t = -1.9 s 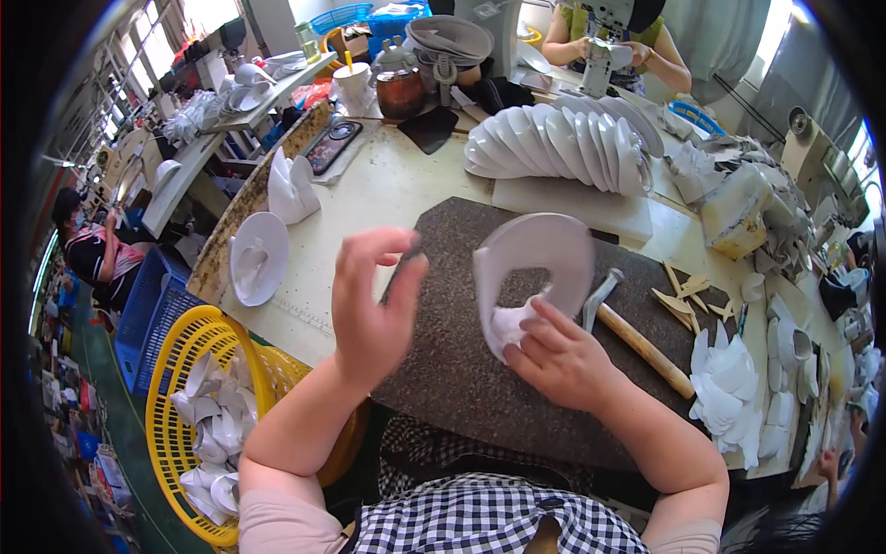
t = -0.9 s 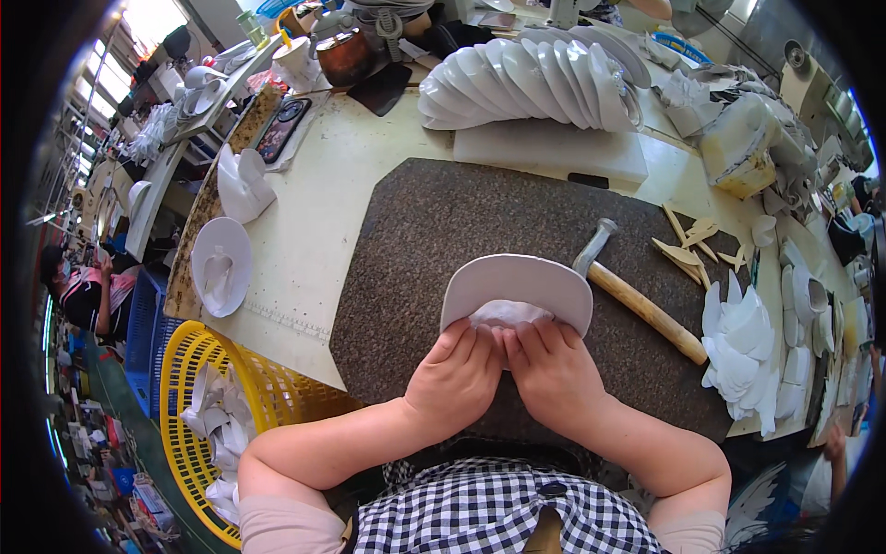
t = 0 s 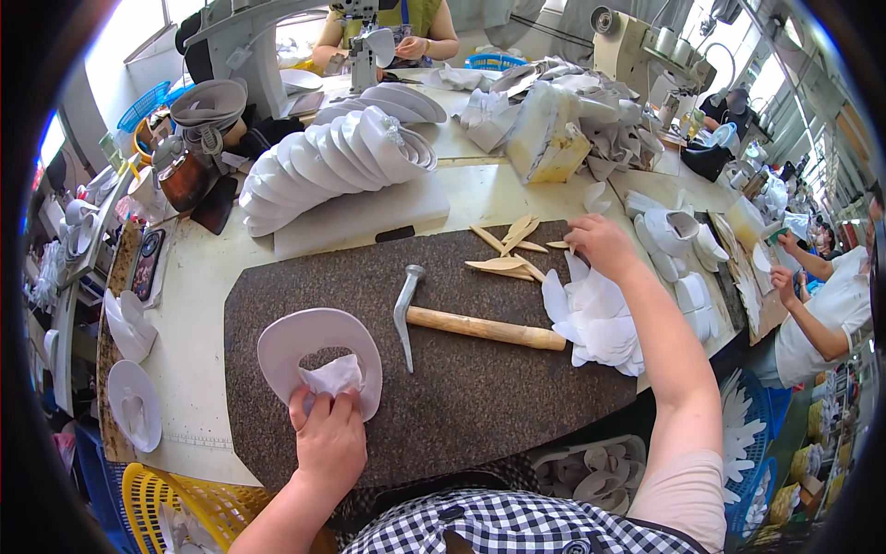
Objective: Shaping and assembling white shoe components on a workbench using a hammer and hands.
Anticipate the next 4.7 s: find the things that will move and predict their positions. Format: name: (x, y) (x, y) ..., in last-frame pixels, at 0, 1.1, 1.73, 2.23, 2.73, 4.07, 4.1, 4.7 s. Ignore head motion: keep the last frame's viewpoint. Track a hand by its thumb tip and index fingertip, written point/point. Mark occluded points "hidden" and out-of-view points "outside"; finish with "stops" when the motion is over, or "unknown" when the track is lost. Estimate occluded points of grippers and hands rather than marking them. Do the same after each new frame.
white shoe upper: (321, 360) (308, 352) (363, 373) (372, 368) (374, 368) (392, 371) (391, 368) (356, 380)
tan reinforcement strip: (561, 245) (579, 215) (340, 410) hidden hidden (376, 385) (376, 384) (344, 407)
left hand: (353, 422)/(350, 403) (345, 426)/(351, 405) (379, 444)/(375, 415) (382, 450)/(373, 419) (383, 444)/(371, 413) (388, 437)/(378, 401) (388, 437)/(377, 402) (372, 459)/(368, 431)
right hand: (581, 240)/(570, 235) (574, 220)/(576, 220) (375, 406)/(357, 386) (377, 394)/(377, 386) (384, 402)/(378, 391) (459, 329)/(460, 325) (461, 326)/(462, 323) (384, 424)/(366, 393)

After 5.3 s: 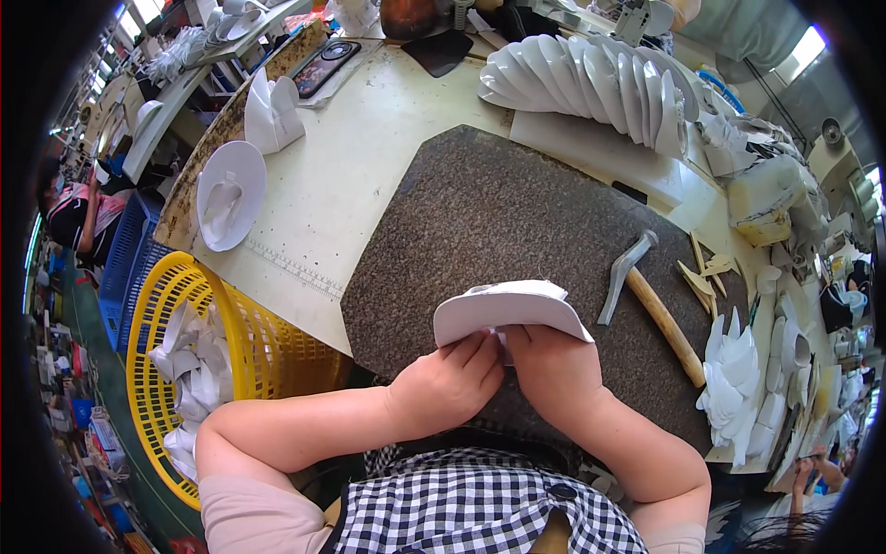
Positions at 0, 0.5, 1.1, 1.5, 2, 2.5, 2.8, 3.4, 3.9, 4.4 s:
white shoe upper: (509, 310) (506, 305) (592, 265) (564, 282) (552, 285) (646, 256) (631, 265) (625, 269) (601, 288) (659, 254)
left hand: (479, 383)/(490, 359) (470, 382)/(491, 362) (580, 270)/(568, 255) (538, 255)/(532, 257) (503, 260)/(512, 237) (525, 213)/(523, 197) (609, 304)/(597, 281) (613, 290)/(597, 281) (578, 350)/(571, 318) (593, 267)/(590, 231)
right hand: (516, 343)/(515, 328) (516, 361)/(507, 329) (578, 338)/(567, 313) (552, 352)/(543, 320) (561, 356)/(550, 326) (640, 329)/(633, 287) (617, 322)/(614, 286) (614, 329)/(609, 280) (594, 352)/(592, 302) (655, 305)/(657, 259)

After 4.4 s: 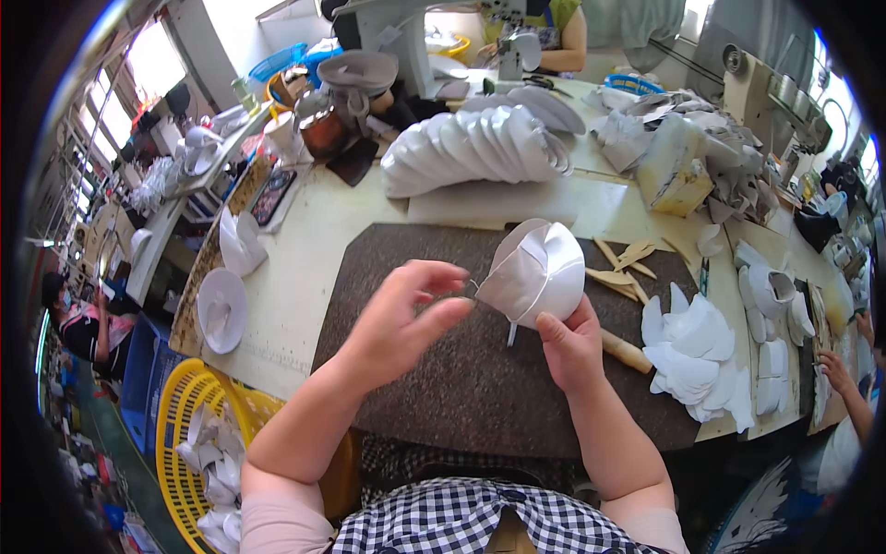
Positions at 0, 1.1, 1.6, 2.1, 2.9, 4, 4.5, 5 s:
white shoe upper: (536, 274) (509, 300) (508, 305) (524, 289) (522, 311) (487, 322) (482, 331) (470, 319)
left hand: (459, 308)/(453, 281) (473, 333)/(471, 320) (488, 309)/(483, 307) (501, 346)/(488, 325) (480, 370)/(483, 360) (461, 382)/(462, 375) (482, 389)/(461, 392) (459, 314)/(472, 326)
right hand: (542, 319)/(544, 279) (524, 351)/(524, 304) (512, 362)/(511, 320) (531, 344)/(532, 306) (511, 371)/(507, 337) (492, 373)/(486, 360) (494, 365)/(494, 344) (481, 385)/(492, 355)

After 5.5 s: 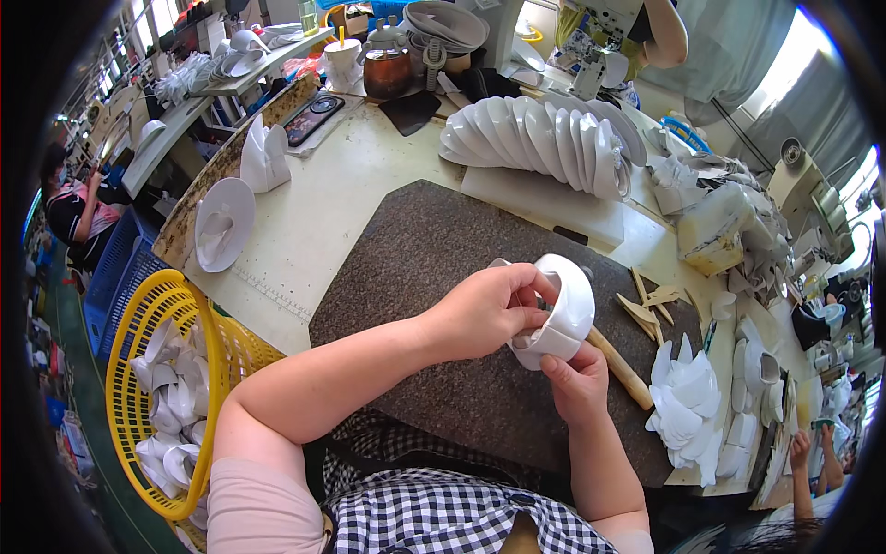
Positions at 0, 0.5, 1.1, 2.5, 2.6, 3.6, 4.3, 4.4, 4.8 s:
white shoe upper: (556, 312) (555, 328) (548, 310) (457, 303) (450, 294) (421, 336) (448, 346) stops
left hand: (534, 318)/(547, 303) (535, 322)/(546, 310) (538, 352)/(543, 326) (444, 377)/(450, 361) (437, 350)/(439, 334) (409, 250)/(425, 260) (417, 379)/(438, 360) (417, 386)/(438, 367) (396, 413)/(426, 398)
right hand: (541, 363)/(537, 336) (551, 363)/(537, 341) (559, 357)/(543, 329) (466, 380)/(470, 368) (490, 364)/(498, 349) (455, 382)/(449, 373) (470, 391)/(455, 368) (472, 397)/(454, 376) (470, 416)/(451, 394)

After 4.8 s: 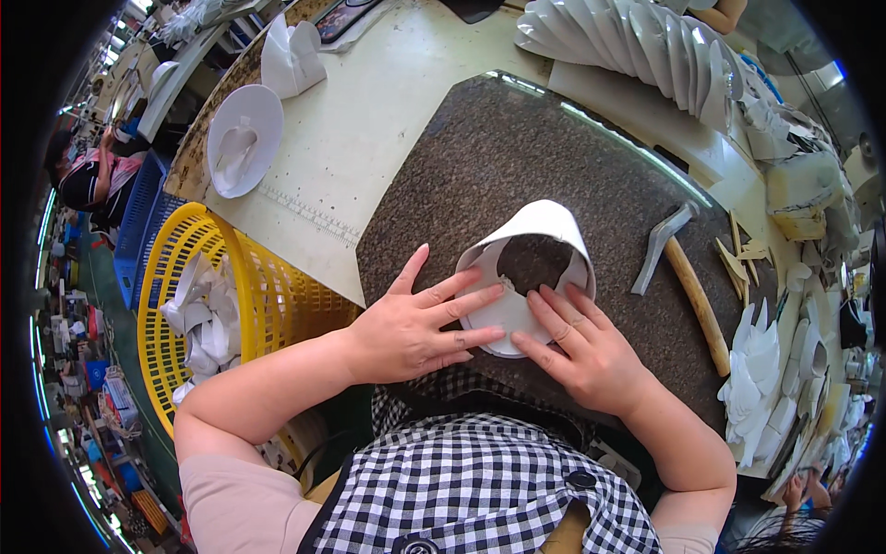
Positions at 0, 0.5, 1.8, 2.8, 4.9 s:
white shoe upper: (526, 277) (556, 268) (556, 266) (589, 290) (595, 309)
left hand: (460, 351)/(498, 336) (484, 314)/(508, 246) (522, 313)/(536, 291) (552, 345)/(564, 306) (557, 353)/(566, 335)
right hand: (546, 361)/(527, 334) (551, 344)/(542, 300) (585, 318)/(581, 284) (644, 292)/(643, 252) (580, 368)/(586, 337)

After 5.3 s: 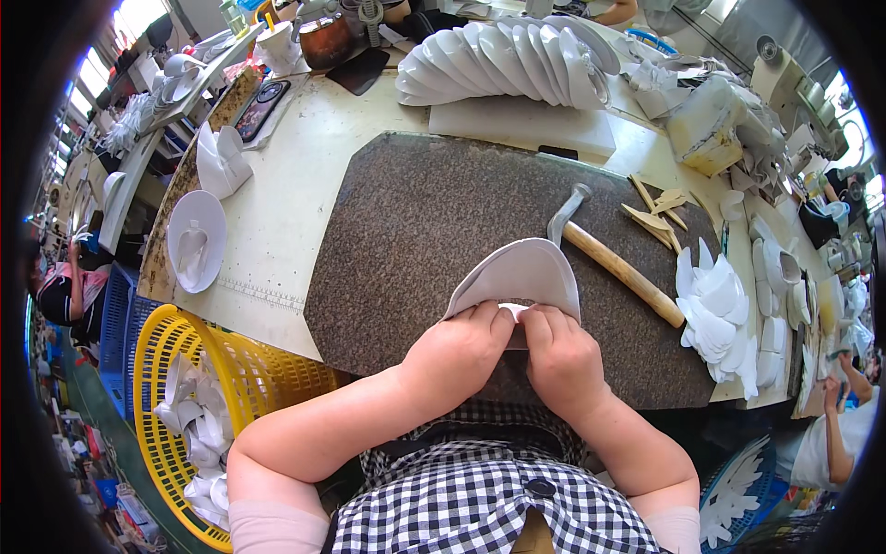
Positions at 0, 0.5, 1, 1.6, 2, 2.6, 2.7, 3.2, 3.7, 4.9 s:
white shoe upper: (515, 287) (515, 303) (499, 304) (511, 310) (522, 305) (528, 332) (528, 325) (539, 326) (509, 309) (505, 317)
left hand: (492, 344)/(494, 329) (471, 370)/(483, 346) (461, 375)/(475, 337) (473, 376)/(487, 336) (491, 367)/(507, 325) (498, 385)/(513, 352) (502, 375)/(515, 341) (514, 381)/(517, 355) (457, 378)/(459, 343) (472, 355)/(475, 329)
right hand: (531, 340)/(529, 321) (521, 364)/(519, 338) (511, 371)/(503, 334) (522, 375)/(509, 341) (529, 379)/(515, 358) (539, 368)/(541, 353) (540, 368)/(543, 356) (554, 374)/(568, 375) (536, 358)/(534, 326) (529, 362)/(527, 338)

